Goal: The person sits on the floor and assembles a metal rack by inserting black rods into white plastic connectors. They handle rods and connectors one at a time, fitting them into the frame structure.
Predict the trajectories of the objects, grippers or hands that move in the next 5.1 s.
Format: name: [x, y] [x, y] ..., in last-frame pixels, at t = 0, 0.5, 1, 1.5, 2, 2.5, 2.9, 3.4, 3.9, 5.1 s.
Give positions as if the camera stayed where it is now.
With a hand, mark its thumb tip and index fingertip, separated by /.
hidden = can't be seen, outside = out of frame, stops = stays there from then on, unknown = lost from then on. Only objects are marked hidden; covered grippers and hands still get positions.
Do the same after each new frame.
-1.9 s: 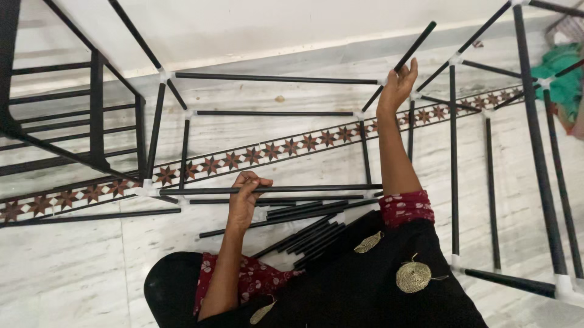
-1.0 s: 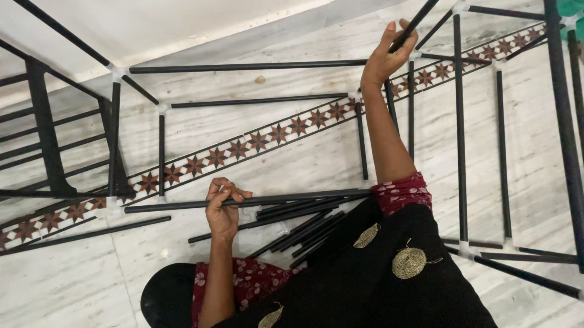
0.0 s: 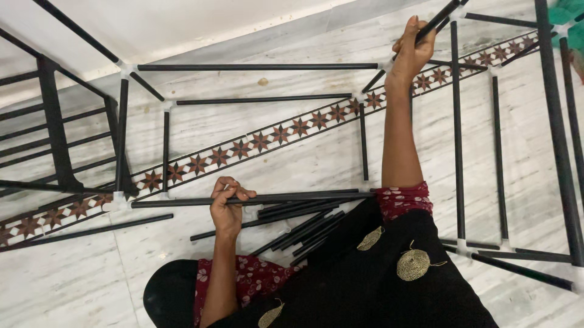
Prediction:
black rod rack frame with white connectors: [255, 137] [254, 138] [256, 136] [257, 132] [260, 128] [257, 129] [256, 135] [250, 145] [246, 146] [245, 141]
short black rod: [429, 27] [432, 41] [444, 30] [459, 40] [472, 46] [465, 45] [443, 33] [427, 34] [423, 33] [422, 39]
left hand: [232, 189]/[235, 184] [230, 188]/[233, 182] [231, 187]/[234, 182] [230, 186]/[234, 180] [231, 185]/[235, 178] [230, 183]/[235, 178] [234, 178]/[238, 174] [234, 179]/[238, 174] [234, 179]/[237, 174] [234, 172]/[237, 167]
right hand: [416, 19]/[411, 27] [449, 46]/[420, 52] [454, 37]/[426, 25] [419, 37]/[433, 43] [431, 37]/[442, 52] [419, 54]/[430, 56] [412, 48]/[418, 45] [404, 57]/[405, 34] [402, 43]/[412, 33] [407, 48]/[413, 17]

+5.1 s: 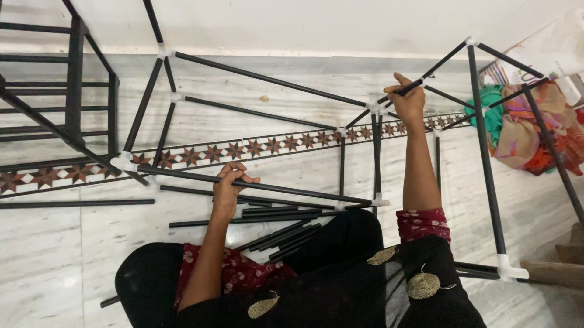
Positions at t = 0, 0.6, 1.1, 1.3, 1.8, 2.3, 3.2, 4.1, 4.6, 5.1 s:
black rod rack frame with white connectors: [255, 146] [252, 151] [254, 158] [256, 153] [287, 148] [287, 148] [283, 143] [287, 123] [286, 121] [283, 119]
short black rod: [401, 92] [378, 181] [342, 192] [363, 190] [343, 213] [324, 211] [317, 208] [316, 204] stops
short black rod: [152, 18] [152, 18] [152, 18] [152, 18] [152, 18] [152, 18] [146, 43] [137, 42] stops
left hand: [238, 173]/[242, 168] [236, 173]/[242, 172] [132, 189]/[97, 187] [151, 184]/[110, 175] [151, 180]/[168, 192] [147, 139]/[146, 128] [155, 72]/[154, 64] [150, 71]/[149, 61] stops
right hand: [390, 96]/[396, 76] [372, 172]/[375, 164] [333, 185]/[333, 183] [370, 187]/[365, 175] [352, 199]/[337, 197] [327, 198]/[315, 199] [319, 193]/[307, 195] [316, 190]/[305, 193] stops

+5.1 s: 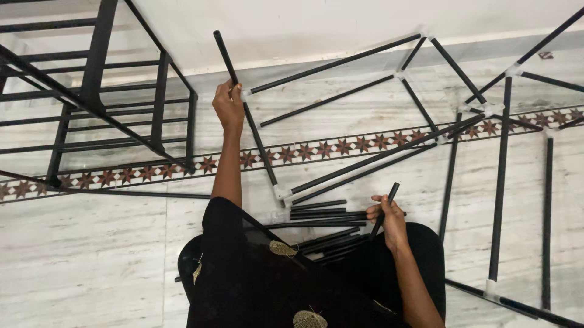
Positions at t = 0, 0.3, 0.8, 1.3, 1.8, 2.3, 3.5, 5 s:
black rod rack frame with white connectors: [351, 118] [352, 119] [350, 117] [341, 114] [357, 113] [358, 114] [363, 102] [362, 131]
short black rod: [384, 211] [382, 211] [380, 209] [377, 181] [231, 26] [253, 45] [233, 24] [426, 200]
short black rod: [226, 58] [228, 59] [229, 55] [226, 55] [221, 57] [234, 69] [223, 28] [420, 175]
left hand: [238, 84]/[234, 80] [238, 84]/[233, 76] [240, 81]/[235, 77] [244, 88]/[239, 83] [260, 86]/[248, 76] [265, 82]/[249, 68] [258, 86]/[255, 84] [261, 87]/[248, 80]
right hand: [386, 196]/[373, 198] [383, 198]/[371, 200] [380, 195]/[368, 197] [363, 164]/[353, 164] [215, 31]/[242, 31] [239, 50]/[261, 52] [215, 8]/[218, 31] [401, 169]/[396, 160]

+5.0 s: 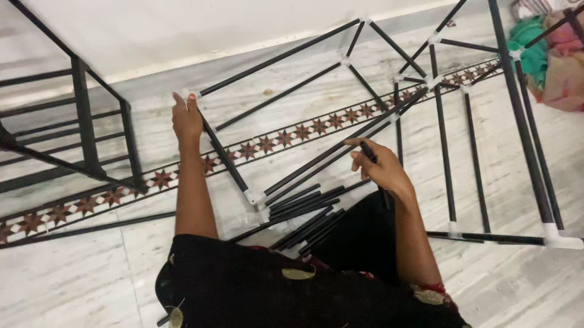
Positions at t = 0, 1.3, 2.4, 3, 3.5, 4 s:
black rod rack frame with white connectors: [306, 118] [295, 132] [283, 129] [277, 131] [279, 127] [280, 132]
short black rod: [377, 173] [414, 163] [399, 165] [389, 164] [383, 167] [350, 197]
short black rod: [369, 155] [418, 156] [404, 143] [393, 143] [391, 146] [352, 186]
left hand: [191, 94]/[174, 89] [177, 200]/[191, 199] [165, 201]/[177, 197] [154, 203]/[168, 198] [149, 202]/[165, 196] [149, 203]/[166, 197]
right hand: [350, 151]/[344, 142] [428, 138]/[424, 141] [411, 128]/[406, 131] [401, 130]/[395, 133] [375, 143]/[383, 150] [352, 200]/[346, 191]

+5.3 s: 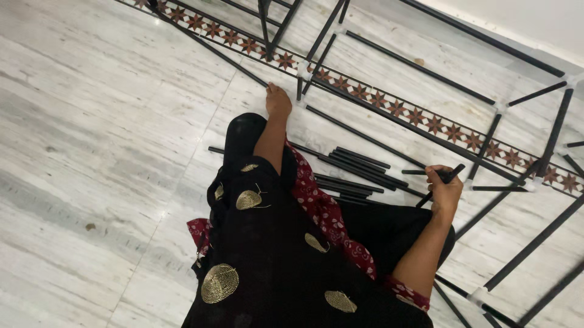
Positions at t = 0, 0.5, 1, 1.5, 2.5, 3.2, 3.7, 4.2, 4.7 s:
short black rod: [441, 186] [440, 184] [435, 187] [435, 181] [429, 178] [375, 173] [378, 173] [414, 187] [407, 187]
short black rod: [425, 172] [426, 172] [425, 178] [428, 178] [425, 181] [369, 155] [366, 133] [295, 72] [258, 55]
long black rod: [217, 53] [225, 63] [228, 69] [241, 84] [371, 175] [369, 171] stops
left hand: [284, 95]/[275, 80] [288, 94]/[274, 99] [283, 104]/[279, 95] [294, 119]/[294, 110] [331, 155]/[333, 148] [376, 163]/[379, 159] [377, 156]/[373, 156] [325, 79]/[317, 66] [282, 60]/[276, 49]
right hand: [427, 169]/[432, 169] [426, 167]/[431, 167] [416, 175]/[422, 174] [414, 177]/[420, 173] [413, 181]/[416, 177] [364, 173]/[372, 167] [366, 177]/[368, 175] [405, 169]/[401, 170] [396, 171]/[393, 171]

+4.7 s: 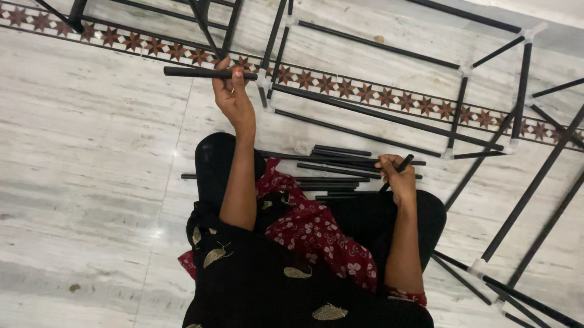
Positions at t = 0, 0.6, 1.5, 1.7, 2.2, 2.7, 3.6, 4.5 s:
short black rod: [396, 174] [395, 175] [393, 174] [390, 175] [390, 175] [389, 175] [386, 174] [384, 176]
short black rod: [210, 73] [231, 70] [246, 51] [247, 53] [250, 50] [249, 53] [245, 54] [240, 48]
left hand: [237, 73]/[228, 61] [253, 72]/[245, 58] [262, 71]/[260, 68] [262, 72]/[262, 66] [260, 77]/[259, 73] [263, 77]/[259, 73] [259, 78]/[257, 75] [259, 74]/[249, 66]
right hand: [382, 160]/[379, 159] [380, 161]/[377, 161] [377, 163]/[374, 162] [374, 163]/[371, 161] [375, 163]/[371, 161] [375, 163]/[371, 161] [372, 164]/[369, 161] [370, 170]/[369, 168]

